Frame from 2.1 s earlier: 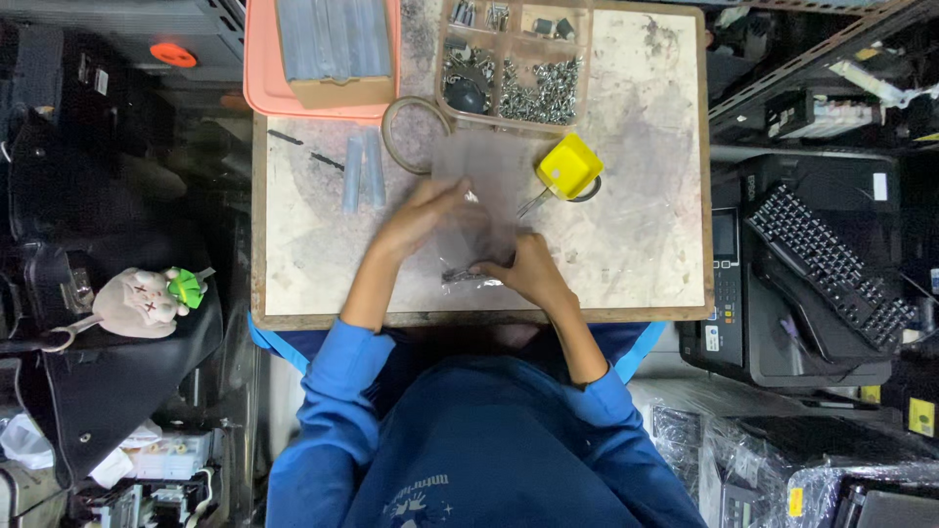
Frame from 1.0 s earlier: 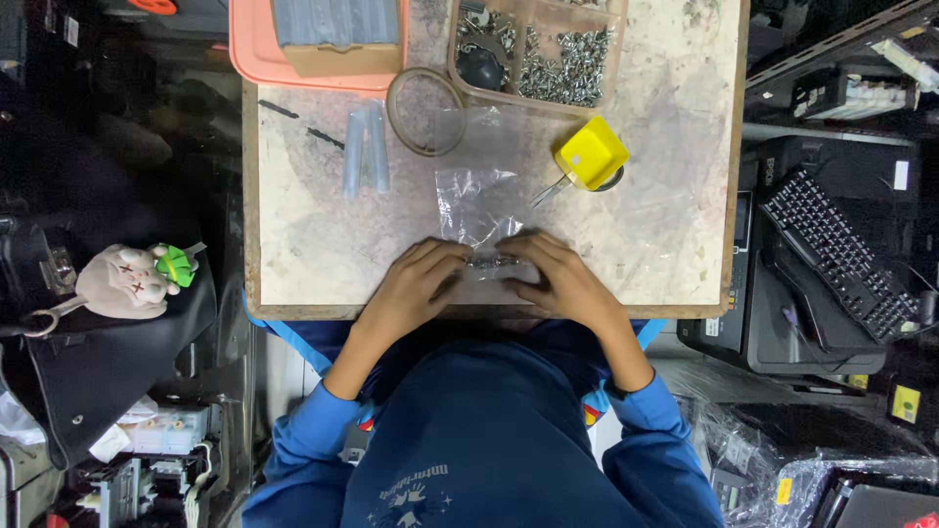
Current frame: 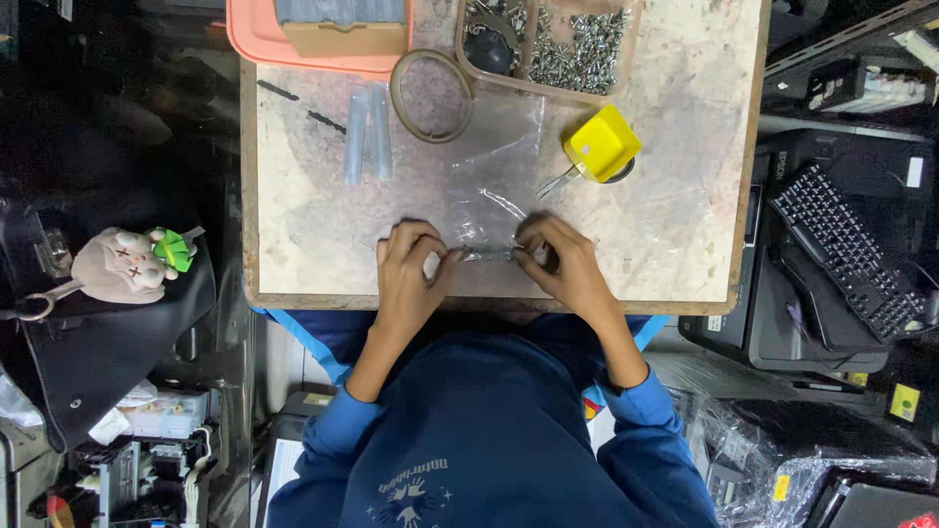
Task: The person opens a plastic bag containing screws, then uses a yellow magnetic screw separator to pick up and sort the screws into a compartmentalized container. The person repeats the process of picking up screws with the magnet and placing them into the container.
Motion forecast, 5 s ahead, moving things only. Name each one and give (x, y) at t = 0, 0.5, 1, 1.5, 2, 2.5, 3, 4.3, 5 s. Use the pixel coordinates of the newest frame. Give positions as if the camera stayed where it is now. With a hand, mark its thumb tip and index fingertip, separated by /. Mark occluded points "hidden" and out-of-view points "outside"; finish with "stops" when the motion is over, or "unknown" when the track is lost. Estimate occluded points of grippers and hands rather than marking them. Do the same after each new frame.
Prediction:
clear plastic bag with screws: (490, 220) (493, 219) (493, 219) (492, 220) (492, 215) (491, 216) (492, 215) (485, 207) (484, 185)
left hand: (455, 250)/(444, 261) (472, 259)/(480, 261) (455, 259)/(479, 251) (461, 262)/(476, 253) (456, 253)/(459, 247) (448, 246)/(443, 250) (465, 250)/(474, 244) (454, 228)/(445, 241) (472, 197)/(491, 183)
right hand: (515, 252)/(519, 246) (523, 250)/(516, 245) (512, 270)/(510, 261) (525, 249)/(513, 245) (531, 245)/(522, 236) (533, 237)/(541, 221) (520, 253)/(518, 239) (519, 222)/(525, 210) (457, 241)/(444, 237)

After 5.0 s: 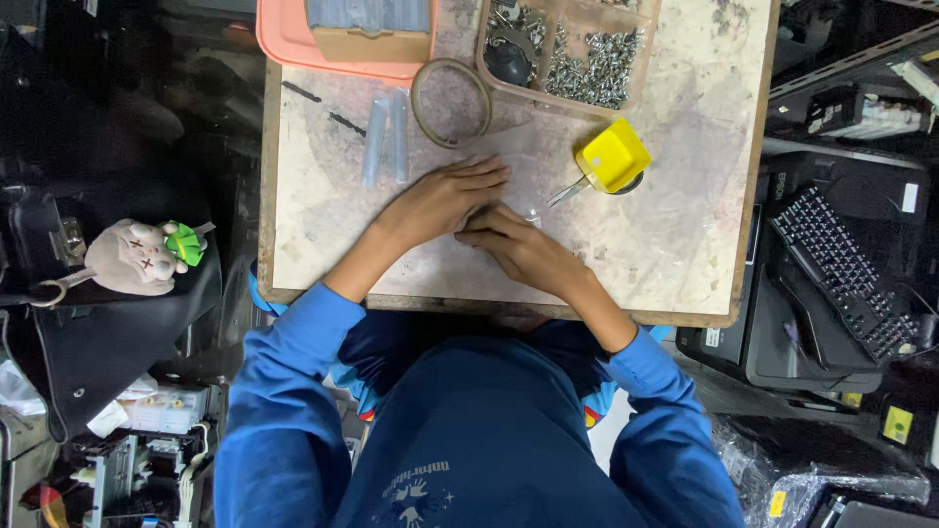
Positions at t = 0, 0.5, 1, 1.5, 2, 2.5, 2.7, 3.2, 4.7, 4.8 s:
clear plastic bag with screws: (499, 191) (501, 196) (504, 208) (502, 209) (503, 205) (508, 205) (508, 203) (509, 202) (515, 199) (518, 200)
left hand: (486, 202)/(504, 190) (486, 192)/(511, 182) (480, 240)/(487, 236) (466, 236)/(470, 226) (466, 219)/(462, 225) (484, 234)/(485, 226) (473, 223)/(484, 215) (470, 215)/(473, 211) (474, 211)/(475, 208) (476, 210)/(473, 211)
right hand: (472, 243)/(459, 239) (477, 242)/(464, 234) (526, 243)/(519, 234) (536, 230)/(532, 210) (545, 209)/(541, 187) (530, 231)/(531, 221) (531, 226)/(531, 210) (543, 212)/(543, 181) stops

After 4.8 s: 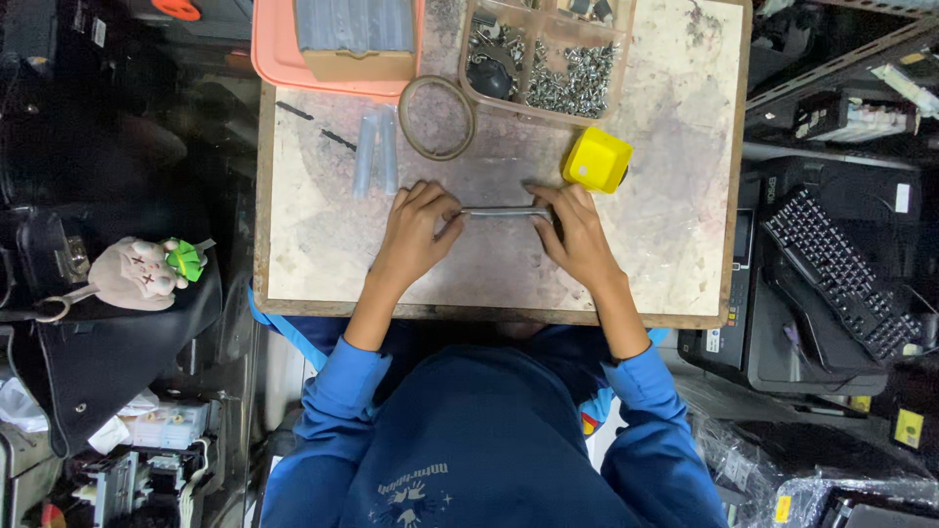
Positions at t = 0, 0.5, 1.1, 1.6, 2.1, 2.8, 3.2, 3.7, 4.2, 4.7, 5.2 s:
left hand: (462, 217)/(459, 219) (468, 220)/(455, 212) (471, 213)/(473, 213) (469, 229)/(475, 215) (469, 218)/(470, 203) (473, 224)/(476, 217) (468, 221)/(474, 209) (469, 222)/(474, 213) (472, 222)/(480, 216) (480, 219)/(484, 200) (482, 228)/(486, 217)
right hand: (531, 214)/(529, 190) (534, 203)/(528, 177) (520, 227)/(523, 215) (529, 216)/(527, 208) (532, 212)/(522, 194) (529, 223)/(530, 215) (526, 218)/(522, 202) (535, 213)/(521, 195) (527, 224)/(529, 206) (527, 219)/(524, 215) (529, 219)/(527, 217)

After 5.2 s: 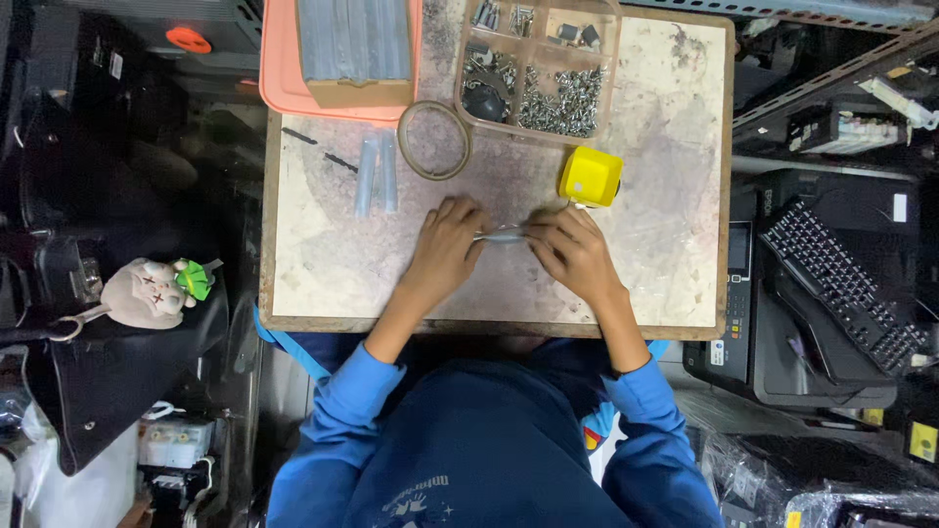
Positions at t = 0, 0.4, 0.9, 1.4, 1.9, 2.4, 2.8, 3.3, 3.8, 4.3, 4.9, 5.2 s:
clear plastic bag with screws: (502, 235) (508, 238) (510, 234) (508, 230) (511, 229) (511, 227) (513, 225) (517, 232) (518, 251) (511, 255) (511, 270) (517, 271)
left hand: (480, 245)/(484, 234) (488, 247)/(496, 236) (490, 249)/(500, 232) (497, 245)/(498, 252) (498, 252)/(502, 250) (500, 248)/(505, 245) (505, 251)/(509, 240) (502, 250)/(503, 252) (505, 260)/(507, 256) (502, 262)/(502, 258) (503, 266)/(502, 266) (498, 270)/(497, 272)
right hand: (524, 235)/(522, 234) (622, 131)/(611, 120) (595, 132)/(597, 124) (566, 232)/(561, 215) (534, 267)/(521, 240) (536, 272)/(522, 241) (535, 278)/(521, 246) (569, 267)/(570, 244) (520, 246)/(511, 235) (519, 254)/(514, 259) (508, 266)/(502, 260) (516, 278)/(508, 283)

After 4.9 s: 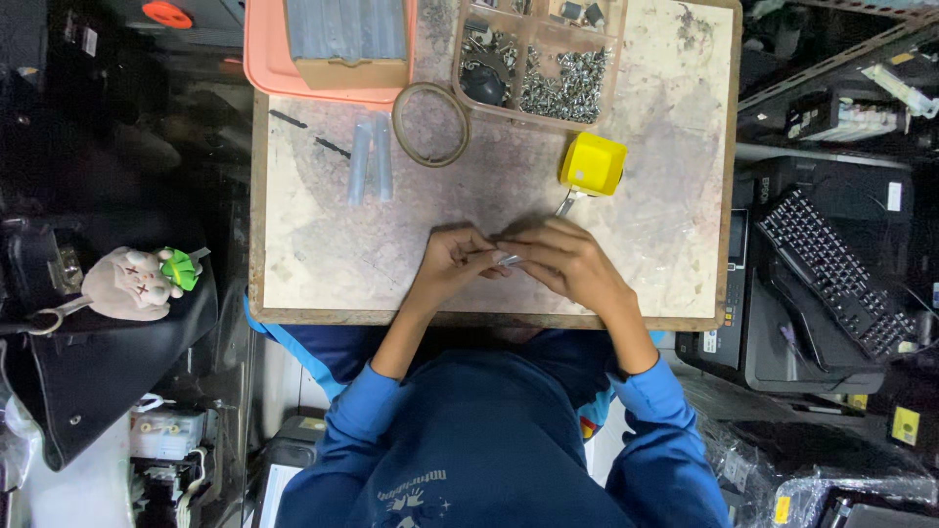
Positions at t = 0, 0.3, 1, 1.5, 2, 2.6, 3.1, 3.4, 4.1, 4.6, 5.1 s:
clear plastic bag with screws: (511, 260) (518, 261) (364, 151) stops
empty clear plastic bag: hidden hidden hidden hidden (636, 208) (497, 207) (496, 218) (498, 226) stops
yellow plastic cup: (593, 163) (593, 163) (593, 163) (593, 163) (593, 163) (593, 163) (593, 163) (594, 163) (551, 106) (540, 49) (538, 53)
left hand: (502, 256)/(500, 256) (497, 259)/(495, 261) (388, 176)/(381, 183) (371, 164)/(357, 125) (470, 224)/(470, 196) (516, 177)/(510, 173) (521, 165)/(511, 128) (515, 156)/(506, 117) (557, 149)/(544, 74) (553, 81)/(530, 5) (547, 82)/(524, 5)
right hand: (508, 257)/(502, 250) (517, 269)/(509, 274) (537, 243)/(535, 235) (652, 204)/(698, 176) (638, 219)/(638, 215) (528, 275)/(534, 222) (526, 279)/(525, 242) (596, 207)/(609, 178) (568, 144)/(579, 133) (600, 98)/(603, 66) (592, 83)/(595, 73)

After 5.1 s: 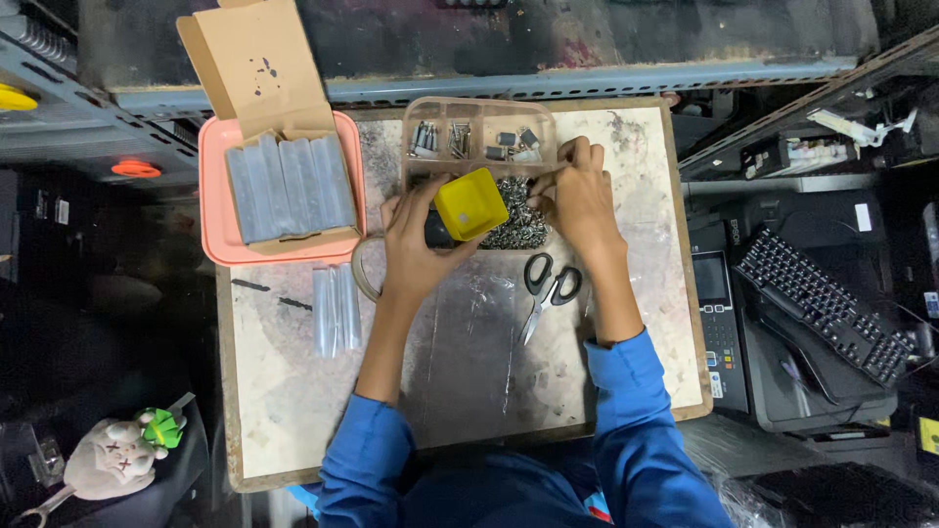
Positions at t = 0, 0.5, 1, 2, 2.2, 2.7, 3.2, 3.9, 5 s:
right hand: (532, 207)/(532, 199) (495, 202)/(479, 189) (517, 236)/(508, 211) (512, 200)/(507, 185) (492, 202)/(486, 186) (484, 203)/(477, 192) (478, 211)/(472, 197) (476, 209)/(470, 203) (470, 217)/(466, 195)

